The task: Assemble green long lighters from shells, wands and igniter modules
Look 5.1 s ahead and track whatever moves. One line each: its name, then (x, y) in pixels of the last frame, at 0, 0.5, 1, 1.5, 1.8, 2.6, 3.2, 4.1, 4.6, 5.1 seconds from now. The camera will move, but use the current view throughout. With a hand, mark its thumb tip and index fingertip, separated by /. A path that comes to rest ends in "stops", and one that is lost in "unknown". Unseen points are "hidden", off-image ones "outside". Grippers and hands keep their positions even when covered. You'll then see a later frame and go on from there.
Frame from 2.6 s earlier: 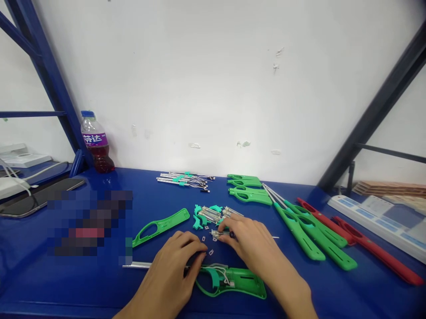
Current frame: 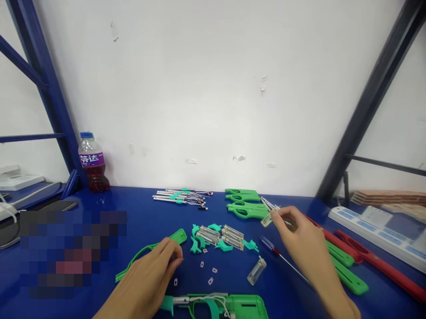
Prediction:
clear lighter fuel cartridge: (269, 218) (270, 222) (267, 223) (265, 225) (258, 227) (254, 229) (251, 227) (244, 233) (232, 237) (226, 246)
tiny white plastic clip: (176, 282) (176, 279) (175, 277) hidden hidden (170, 297) hidden hidden hidden hidden
left hand: (175, 255)/(176, 268) (175, 277)/(177, 280) (173, 271)/(180, 273) (172, 274)/(173, 283) (169, 269)/(171, 279) (166, 296)/(168, 307) (168, 271)/(167, 287) (169, 258)/(180, 258) (161, 249)/(182, 245) (164, 253)/(189, 245)
right hand: (271, 211)/(275, 219) (270, 215)/(278, 225) (268, 216)/(275, 225) (264, 218)/(273, 226) (252, 221)/(264, 227) (249, 225)/(256, 229) (247, 225)/(253, 230) (239, 233)/(239, 224) (223, 247)/(223, 235) (215, 250)/(215, 244)

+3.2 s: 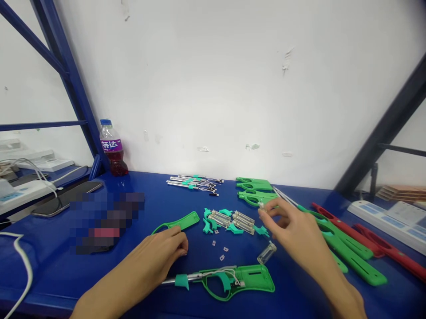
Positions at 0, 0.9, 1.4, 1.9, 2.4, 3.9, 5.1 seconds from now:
clear lighter fuel cartridge: (263, 213) (256, 217) (244, 220) (237, 228) (226, 236) (218, 249) (219, 245)
left hand: (184, 245)/(183, 258) (184, 234)/(193, 236) (177, 226)/(196, 224) (180, 229)/(202, 225) (179, 235)/(204, 233) (194, 239)/(205, 244) (190, 234)/(199, 241)
right hand: (259, 211)/(264, 215) (250, 217)/(250, 209) (235, 228)/(234, 218) (228, 231)/(227, 226) (219, 240)/(216, 234) (206, 250)/(204, 243) (211, 243)/(209, 239)

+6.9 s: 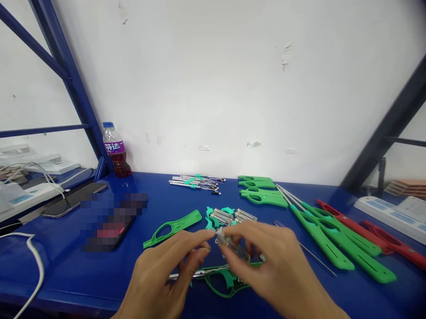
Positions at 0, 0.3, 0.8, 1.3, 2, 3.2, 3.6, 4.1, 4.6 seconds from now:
clear lighter fuel cartridge: (232, 245) (261, 228) (248, 257) (238, 260) (251, 251) (248, 256) (247, 259) (244, 261) (245, 255)
left hand: (198, 247)/(212, 237) (200, 285)/(217, 271) (190, 271)/(203, 272) (203, 267)/(214, 269) (219, 257)/(234, 258) (222, 259)/(234, 264) (223, 259)/(233, 265) (221, 259)/(230, 266) (220, 252)/(228, 257)
right hand: (226, 243)/(221, 242) (256, 227)/(250, 234) (242, 257)/(232, 261) (240, 259)/(231, 270) (249, 257)/(238, 242) (246, 260)/(231, 263) (248, 268)/(231, 267) (246, 267)/(230, 266) (235, 262)/(231, 257)

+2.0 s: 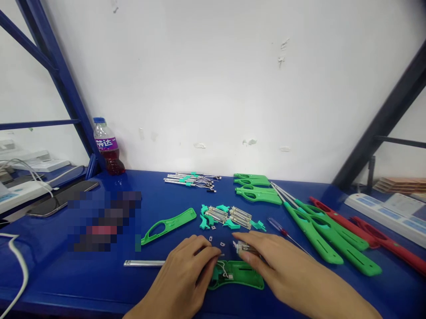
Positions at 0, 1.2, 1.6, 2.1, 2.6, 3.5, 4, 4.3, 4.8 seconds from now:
clear lighter fuel cartridge: (245, 248) (241, 253) (241, 255) (238, 257) (239, 252) stops
left hand: (213, 254)/(228, 255) (216, 256)/(228, 261) (216, 256)/(227, 262) (215, 257)/(224, 263) (214, 249)/(222, 254) (213, 254)/(222, 260) stops
right hand: (243, 254)/(232, 239) (240, 257)/(224, 260) (241, 264)/(225, 264) (239, 264)/(224, 263) (228, 259)/(225, 254) (234, 259)/(235, 260) (233, 261)/(236, 265) (236, 258)/(238, 259) (236, 259)/(237, 263)

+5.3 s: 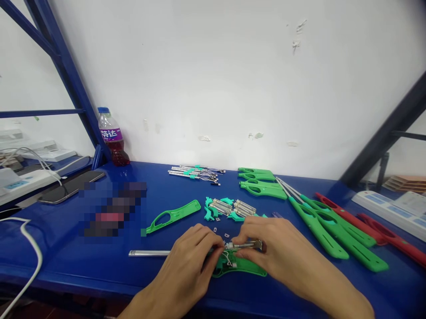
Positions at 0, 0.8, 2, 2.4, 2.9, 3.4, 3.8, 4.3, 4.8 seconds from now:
left hand: (218, 246)/(225, 253) (219, 246)/(227, 253) (216, 245)/(224, 255) (217, 245)/(225, 254) (216, 246)/(225, 255) (217, 246)/(224, 256) (218, 248)/(224, 259) (222, 272)/(225, 249) (214, 267)/(224, 260)
right hand: (239, 251)/(239, 254) (238, 250)/(237, 254) (234, 249)/(229, 249) (235, 248)/(229, 248) (234, 250)/(230, 251) (237, 252)/(232, 252) (236, 255)/(231, 255) (237, 251)/(235, 253) (239, 256)/(234, 256)

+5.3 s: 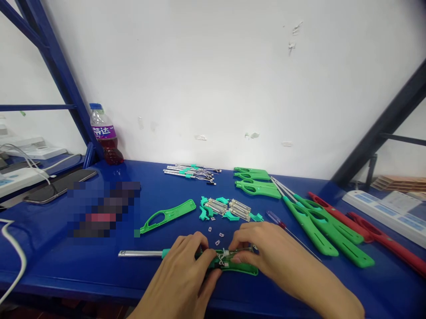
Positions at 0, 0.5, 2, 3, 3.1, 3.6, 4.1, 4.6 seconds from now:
right hand: (233, 257)/(233, 262) (237, 250)/(231, 248) (234, 253)/(228, 264) (238, 255)/(227, 266) (237, 255)/(228, 267) (238, 259)/(227, 261) (239, 256)/(232, 265) (243, 254)/(231, 265)

